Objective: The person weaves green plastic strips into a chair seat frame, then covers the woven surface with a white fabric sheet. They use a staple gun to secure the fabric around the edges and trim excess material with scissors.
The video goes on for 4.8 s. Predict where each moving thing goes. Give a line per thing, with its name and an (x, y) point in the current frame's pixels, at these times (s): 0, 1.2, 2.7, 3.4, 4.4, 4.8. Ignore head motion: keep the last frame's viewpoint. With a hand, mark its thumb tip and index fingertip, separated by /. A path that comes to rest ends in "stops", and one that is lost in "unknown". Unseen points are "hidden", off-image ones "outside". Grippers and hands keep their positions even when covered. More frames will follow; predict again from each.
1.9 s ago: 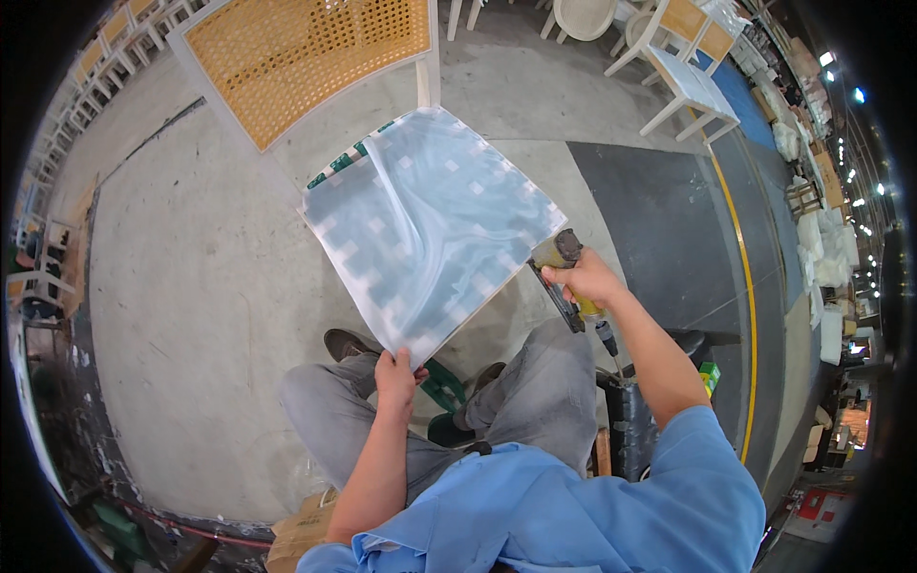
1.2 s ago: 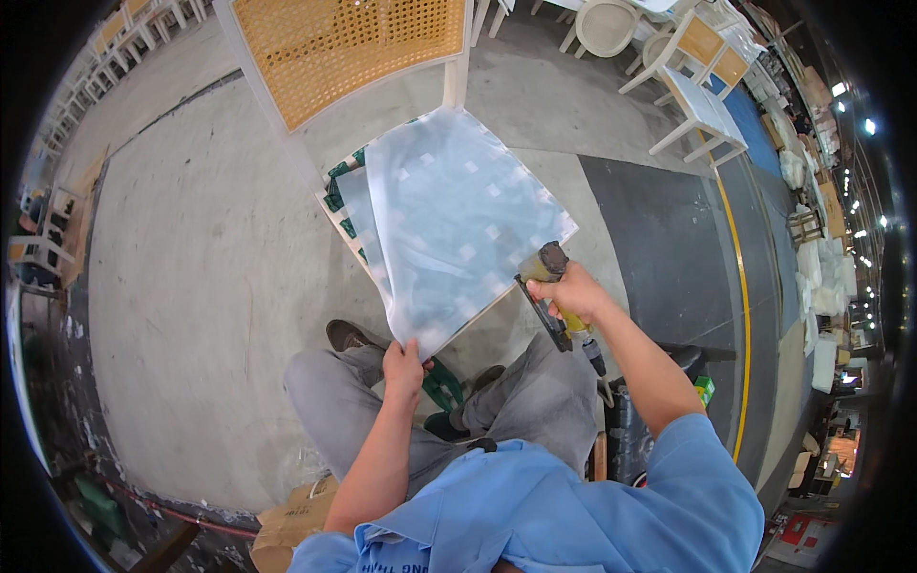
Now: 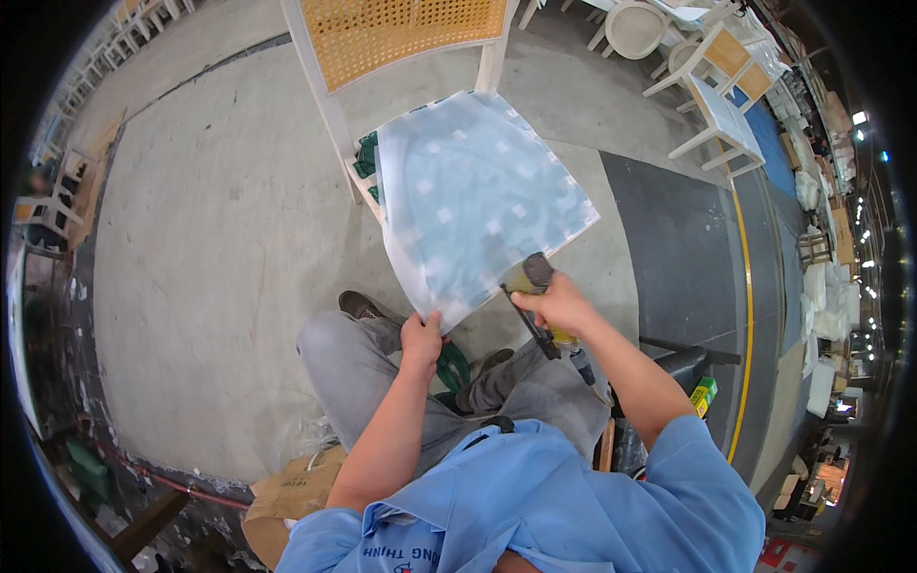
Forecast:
white wooden chair with cane back: (418, 122) (443, 121) (346, 197) (362, 192) stops
white fabric sheet: (476, 205) (486, 206) (451, 218) (467, 220) (462, 215) (476, 203)
yellow pneumatic staple gun: (545, 307) (671, 419) stops
left hand: (436, 307)/(436, 310) (400, 225)/(383, 235) (361, 262)/(343, 267) (366, 276)/(340, 246) (345, 277)/(353, 259) (342, 250)/(345, 241)
right hand: (512, 295)/(519, 294) (696, 408)/(698, 406) (535, 295)/(543, 284) (552, 285)/(552, 274) (545, 297)/(541, 281) (552, 273)/(551, 266)

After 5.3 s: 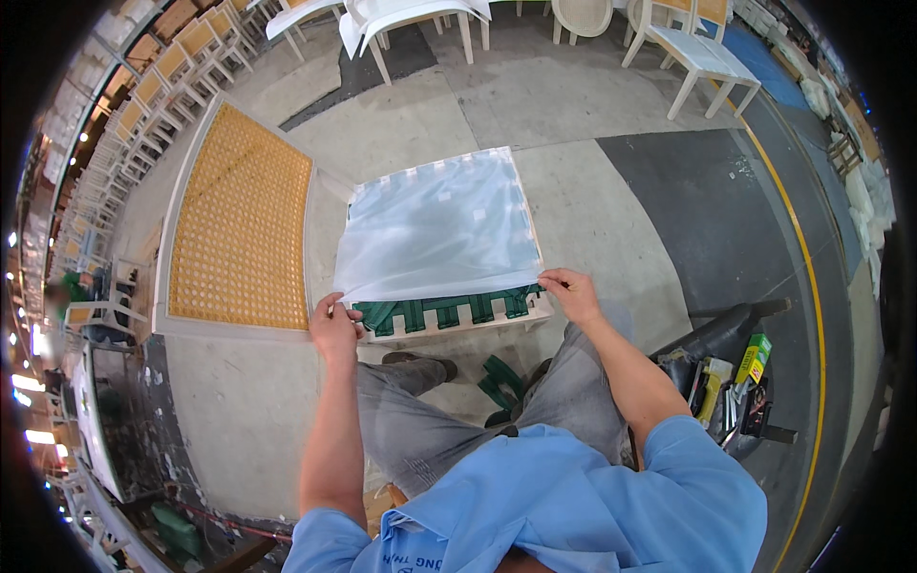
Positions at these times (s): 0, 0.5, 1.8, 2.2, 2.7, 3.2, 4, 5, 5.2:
left hand: (337, 304)/(340, 295) (348, 320)/(347, 312) (529, 306)/(528, 300) (534, 308)/(532, 302) (538, 309)/(536, 303) (539, 311)/(538, 304) (543, 314)/(541, 306) (541, 328)/(543, 312) (540, 329)/(543, 310)
right hand: (539, 279)/(537, 275) (535, 289)/(532, 288) (547, 309)/(547, 293) (546, 306)/(546, 295) (548, 307)/(546, 302) (551, 310)/(548, 304) (554, 311)/(548, 307) (552, 322)/(549, 319) (552, 317)/(551, 309)

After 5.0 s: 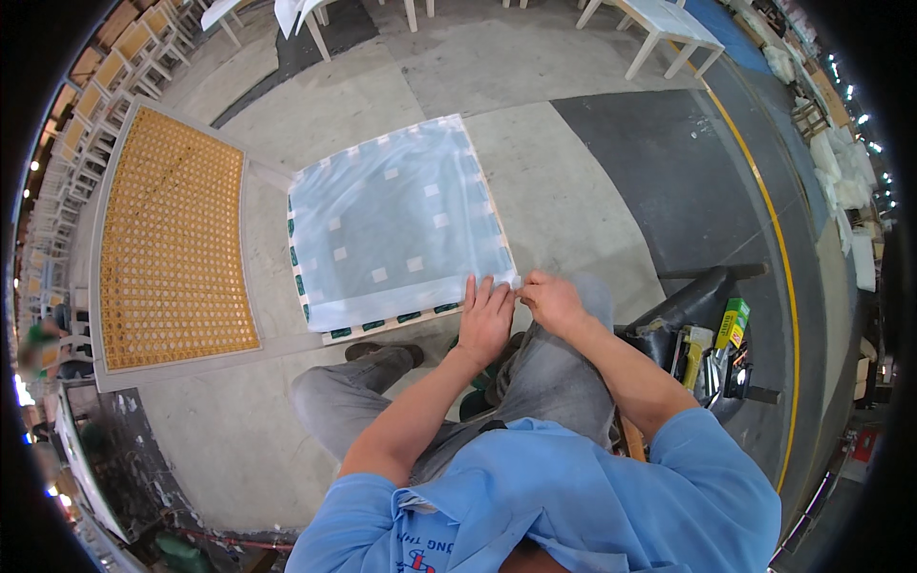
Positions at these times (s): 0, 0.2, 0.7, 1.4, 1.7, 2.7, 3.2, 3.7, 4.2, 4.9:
yellow pneumatic staple gun: (692, 358) (692, 358) (692, 358) (692, 358) (692, 358) (692, 358) (692, 358) (703, 361) (703, 333) (522, 277)
left hand: (511, 307)/(512, 289) (510, 308)/(512, 287) (488, 311)/(485, 302) (425, 298)/(429, 307) (435, 291)/(438, 305) (454, 320)/(450, 329) (502, 317)/(508, 285) (509, 318)/(513, 286) (500, 321)/(511, 286) (510, 320)/(514, 288)
right hand: (522, 299)/(518, 296) (522, 294)/(520, 285) (524, 295)/(521, 292) (524, 300)/(516, 296) (522, 302)/(516, 294) (523, 303)/(514, 294) (525, 304)/(513, 296) (702, 346)/(708, 349) (689, 341)/(694, 323) (553, 298)/(520, 267)

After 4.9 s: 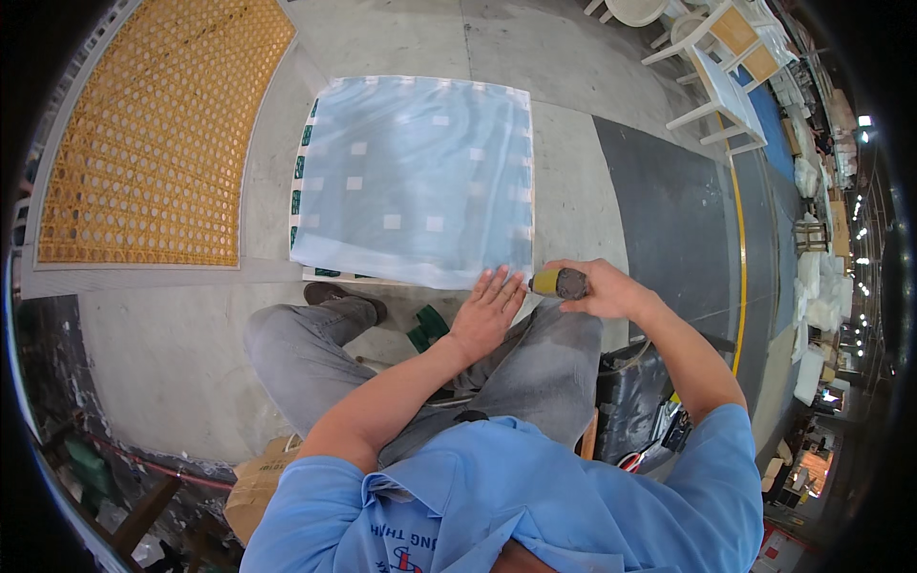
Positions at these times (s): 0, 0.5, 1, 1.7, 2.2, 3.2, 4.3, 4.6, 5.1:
white wooden chair with cane back: (299, 172) (299, 172) (299, 172) (299, 167) (342, 120) (415, 105) stops
white fabric sheet: (415, 183) (424, 179) (419, 179) (419, 177) (433, 196) (466, 211) (465, 210) (467, 212) (461, 207)
yellow pneumatic staple gun: (562, 284) (570, 256) (559, 255) (658, 343) (657, 378) (641, 357) (633, 362) (632, 351) (460, 324)
left hand: (507, 314)/(522, 284) (504, 315)/(524, 283) (503, 316)/(523, 284) (390, 238)/(391, 242) (352, 213)/(370, 221) (358, 219)/(348, 238) (383, 256)/(378, 263) (389, 267)/(379, 274) (398, 269)/(388, 276)
right hand: (566, 310)/(544, 268) (572, 286)/(551, 246) (562, 280)/(539, 242) (625, 338)/(643, 284) (632, 372)/(651, 323) (614, 364)/(629, 315) (606, 368)/(619, 318) (608, 354)/(619, 300) (498, 324)/(458, 273)

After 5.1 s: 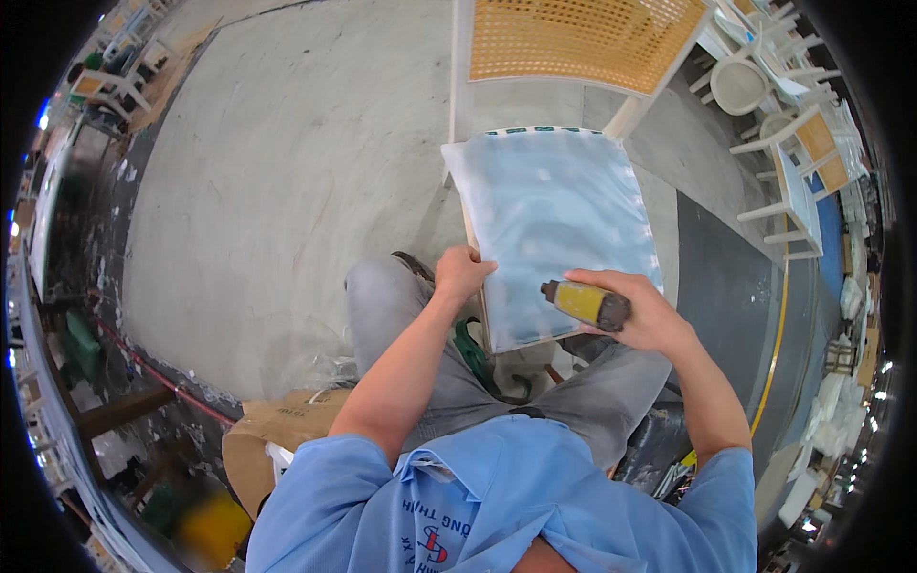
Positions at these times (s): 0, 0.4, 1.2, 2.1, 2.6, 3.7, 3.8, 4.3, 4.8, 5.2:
white fabric sheet: (562, 229) (551, 221) (553, 223) (568, 228) (559, 226) (562, 227) (559, 223) (552, 213) (551, 211) (552, 235)
yellow pneumatic staple gun: (586, 302) (521, 286) (523, 292) (580, 282) (578, 284) (565, 267) (552, 257) (502, 246) (500, 247) (510, 199)
left hand: (492, 266)/(479, 270) (491, 264)/(482, 267) (489, 243)/(474, 249) (496, 192)/(501, 191) (475, 159)/(471, 159) (479, 194)/(465, 202) (479, 202)/(466, 209) (478, 204)/(467, 208) (480, 202)/(467, 208) (474, 181)/(459, 186)
right hand: (586, 328)/(569, 274) (526, 312)/(502, 275) (525, 313)/(501, 274) (575, 309)/(570, 258) (573, 311)/(567, 259) (559, 296)/(549, 245) (550, 288)/(536, 238) (509, 271)/(484, 238) (511, 268)/(483, 236) (520, 229)/(494, 193)

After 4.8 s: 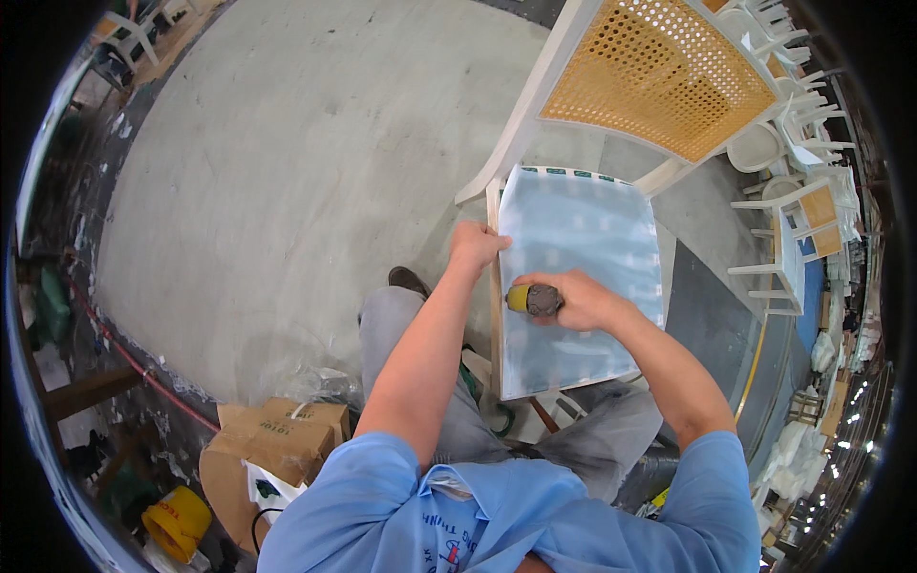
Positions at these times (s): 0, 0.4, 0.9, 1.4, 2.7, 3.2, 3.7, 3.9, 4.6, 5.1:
white fabric sheet: (582, 264) (578, 288) (581, 289) (579, 291) (578, 285) (566, 279) stops
yellow pneumatic staple gun: (534, 299) (556, 253) (538, 250) (534, 252) (600, 239) (601, 250) stops
left hand: (511, 241)/(497, 244) (509, 217)/(492, 219) (505, 214)/(497, 218) (505, 215)/(498, 218) (506, 200)/(500, 205) (495, 191)/(495, 198) (505, 193)/(505, 200) (508, 194)/(505, 201) (491, 188)/(486, 190) (501, 199)/(478, 192)
right hand: (541, 321)/(518, 284) (558, 285)/(538, 242) (542, 279)/(519, 240) (538, 283)/(516, 244) (584, 234)/(579, 227) (602, 218)/(603, 208) (520, 195)/(507, 188) (519, 193)/(514, 189) (517, 179)/(517, 178) (514, 177)/(508, 175)

